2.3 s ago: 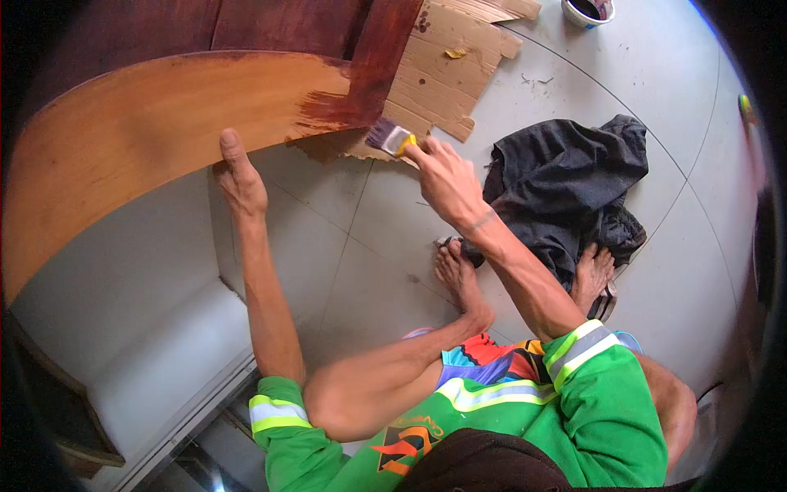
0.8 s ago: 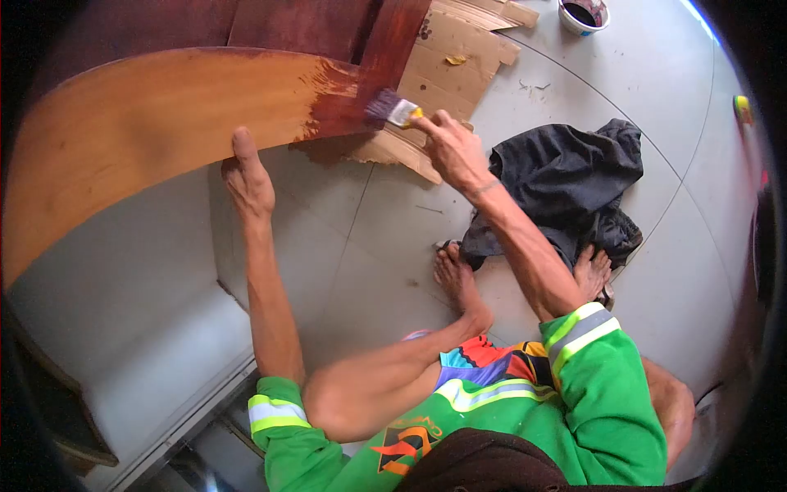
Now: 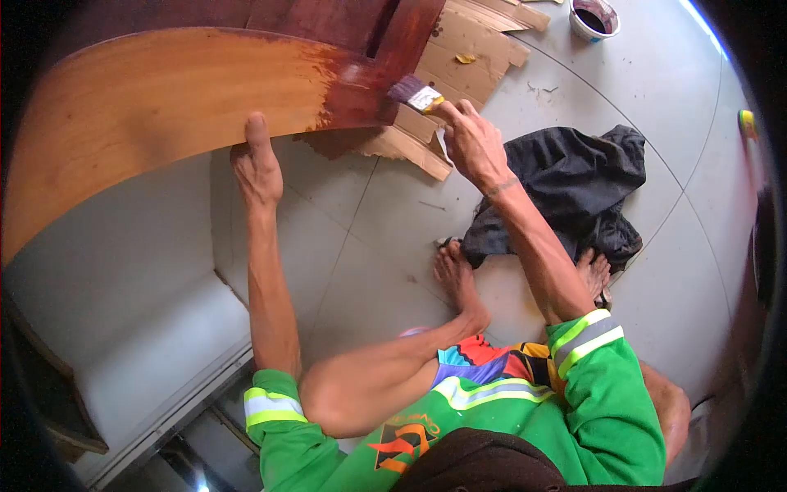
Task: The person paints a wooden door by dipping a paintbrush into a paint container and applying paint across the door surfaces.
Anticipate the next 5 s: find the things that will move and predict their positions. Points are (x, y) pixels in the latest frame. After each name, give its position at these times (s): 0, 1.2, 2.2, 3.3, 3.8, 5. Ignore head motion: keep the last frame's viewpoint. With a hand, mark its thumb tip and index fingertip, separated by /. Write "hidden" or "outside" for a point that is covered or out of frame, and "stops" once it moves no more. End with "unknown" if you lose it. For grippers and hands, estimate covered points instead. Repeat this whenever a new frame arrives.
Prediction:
yellow-handled paintbrush: (424, 100) (443, 84) (450, 94) (465, 90) stops
left hand: (253, 116)/(259, 108) (319, 191)/(319, 191) (346, 180)/(343, 192) (348, 184)/(336, 199) (346, 182)/(332, 195) (357, 203)/(355, 176)
right hand: (446, 130)/(435, 108) (473, 115)/(468, 103) (476, 114)/(474, 104) (493, 112)/(490, 102) stops

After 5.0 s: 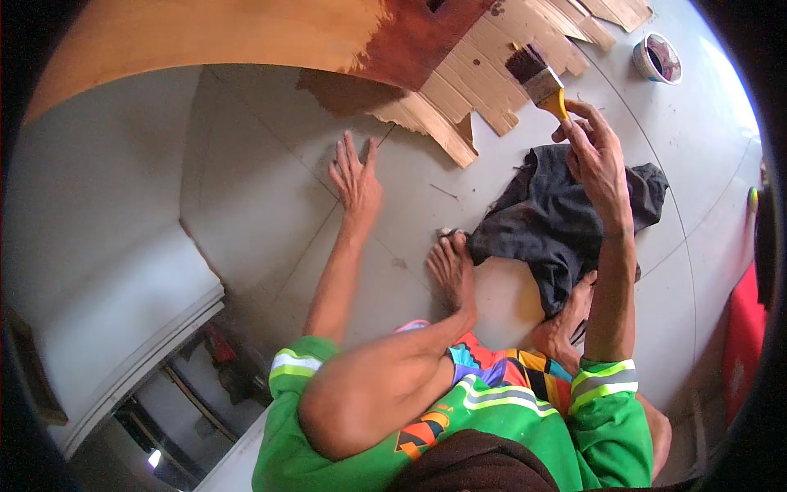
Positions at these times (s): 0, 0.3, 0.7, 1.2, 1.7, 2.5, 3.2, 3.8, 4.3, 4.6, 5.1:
yellow-handled paintbrush: (544, 85) (542, 85) (523, 84) (521, 88) (531, 72) (404, 54) (517, 55) (411, 85) (356, 6) (388, 75) (345, 64)
torn, stained cardboard piece: (396, 108) (396, 108) (396, 108) (396, 108) (396, 108) (396, 108) (378, 118) (362, 146) stops
left hand: (367, 172)/(371, 142) (367, 166)/(372, 137) (362, 170)/(366, 137) (371, 169)/(377, 140) (372, 162)/(373, 153) (252, 57)/(253, 50) (388, 135)/(377, 134) (117, 127)/(124, 88) (117, 52)/(154, 23) (114, 55)/(151, 28) (120, 53)/(155, 30)
right hand: (568, 120)/(560, 108) (567, 121)/(559, 109) (553, 122)/(545, 109) (549, 126)/(540, 113) (555, 113)/(547, 98) (441, 121)/(436, 79) (530, 112)/(538, 80) (436, 133)/(421, 101) (425, 71)/(387, 33) (423, 134)/(415, 108) (396, 143)/(395, 104)

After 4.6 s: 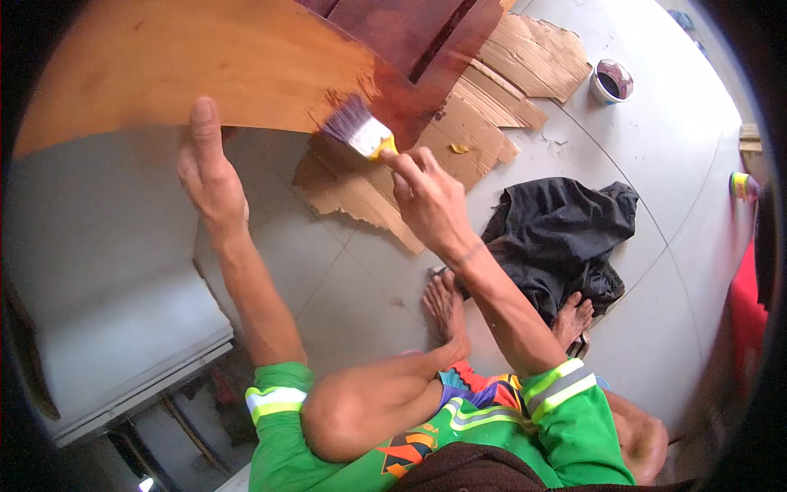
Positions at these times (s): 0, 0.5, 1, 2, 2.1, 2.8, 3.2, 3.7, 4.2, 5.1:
yellow-handled paintbrush: (369, 137) (336, 131) (481, 114) (622, 74) (625, 76) (631, 90) (632, 97) (636, 94) (555, 84) (352, 91)
white cup of dark paint: (611, 81) (611, 81) (611, 81) (611, 81) (611, 81) (611, 81) (611, 81) (601, 71) (505, 84) (504, 87)
left hand: (191, 105)/(206, 89) (198, 106)/(211, 92) (186, 122)/(205, 99) (143, 126)/(143, 108) (144, 126)/(145, 109) (263, 151)/(263, 88) (598, 105)/(563, 44) (613, 98)/(581, 52) (528, 107)/(483, 71) unknown
right hand: (397, 179)/(389, 160) (371, 183)/(369, 156) (505, 156)/(506, 137) (628, 73)/(631, 72) (638, 78)/(639, 80) (650, 115)/(648, 111) (640, 124)/(638, 120) (641, 118)/(632, 112) (575, 114)/(564, 110) (413, 143)/(365, 102)

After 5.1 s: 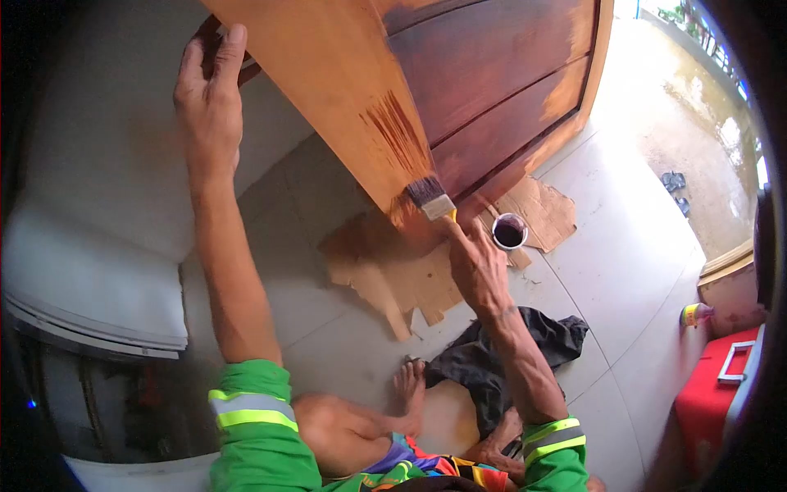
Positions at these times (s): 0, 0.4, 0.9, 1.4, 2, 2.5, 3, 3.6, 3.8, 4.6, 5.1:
yellow-handled paintbrush: (438, 207) (358, 38) (451, 188) (459, 243) (445, 207) (434, 132) (431, 141) (400, 130) (412, 201) (423, 219) (402, 147)
left hand: (240, 29)/(234, 24) (237, 28)/(235, 19) (246, 31)/(230, 27) (259, 31)/(218, 28) (262, 31)/(223, 27) (260, 27)/(225, 23) (238, 31)/(236, 26) (248, 36)/(228, 27) (237, 35)/(222, 19) (263, 18)/(244, 1) (251, 30)/(225, 18)
right hand: (454, 245)/(443, 215) (437, 106)/(410, 73) (473, 233)/(464, 206) (472, 272)/(465, 257) (462, 248)/(458, 224) (472, 166)/(454, 137) (456, 188)/(450, 162) (437, 206)/(431, 173) (430, 255)/(422, 223) (442, 263)/(438, 240) (438, 195)/(430, 175)

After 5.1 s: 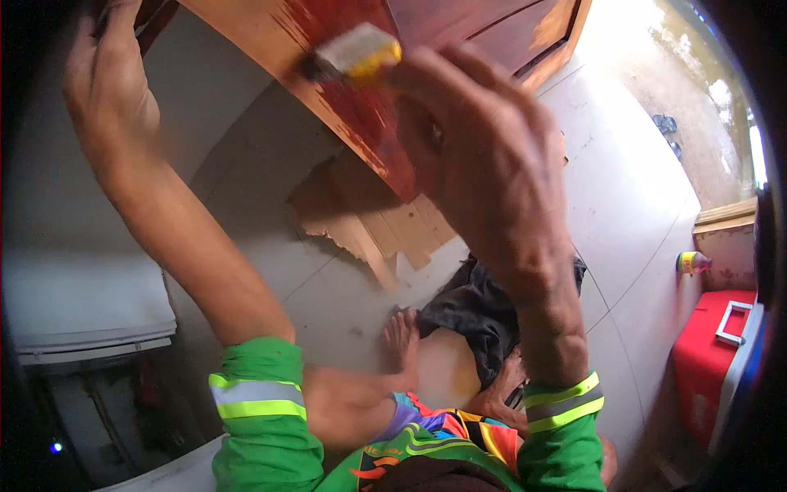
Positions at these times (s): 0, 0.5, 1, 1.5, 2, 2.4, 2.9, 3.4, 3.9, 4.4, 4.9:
yellow-handled paintbrush: (359, 52) (410, 194) (421, 210) (417, 201) (417, 157) (274, 27) (377, 152) hidden hidden hidden hidden
right hand: (417, 114)/(404, 85) (429, 232)/(430, 213) (436, 235)/(436, 223) (438, 227)/(435, 213) (453, 205)/(444, 175) (362, 98)/(299, 40) (409, 219)/(389, 177) unknown

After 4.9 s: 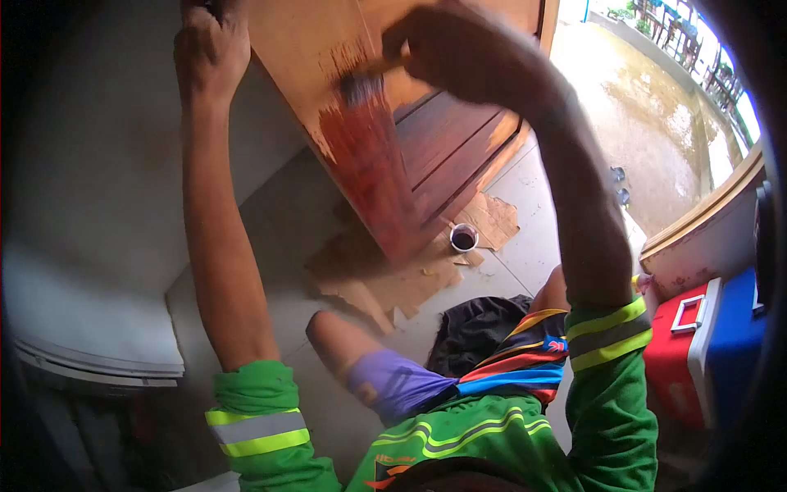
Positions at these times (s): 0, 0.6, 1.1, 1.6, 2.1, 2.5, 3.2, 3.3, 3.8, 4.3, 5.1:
yellow-handled paintbrush: (373, 70) (417, 104) (396, 49) (335, 91) (374, 203) (311, 99) (379, 208) (373, 187) (397, 215) (388, 214) (402, 222)
left hand: outside outside outside outside outside outside outside outside outside outside/(254, 1) outside
right hand: (407, 56)/(390, 48) (457, 141)/(447, 120) (445, 109)/(434, 81) (381, 116)/(365, 81) (399, 252)/(389, 218) (362, 129)/(362, 105) (412, 228)/(402, 200) (412, 211)/(401, 185) (433, 227)/(414, 211) (408, 264)/(398, 242) (416, 252)/(411, 237)

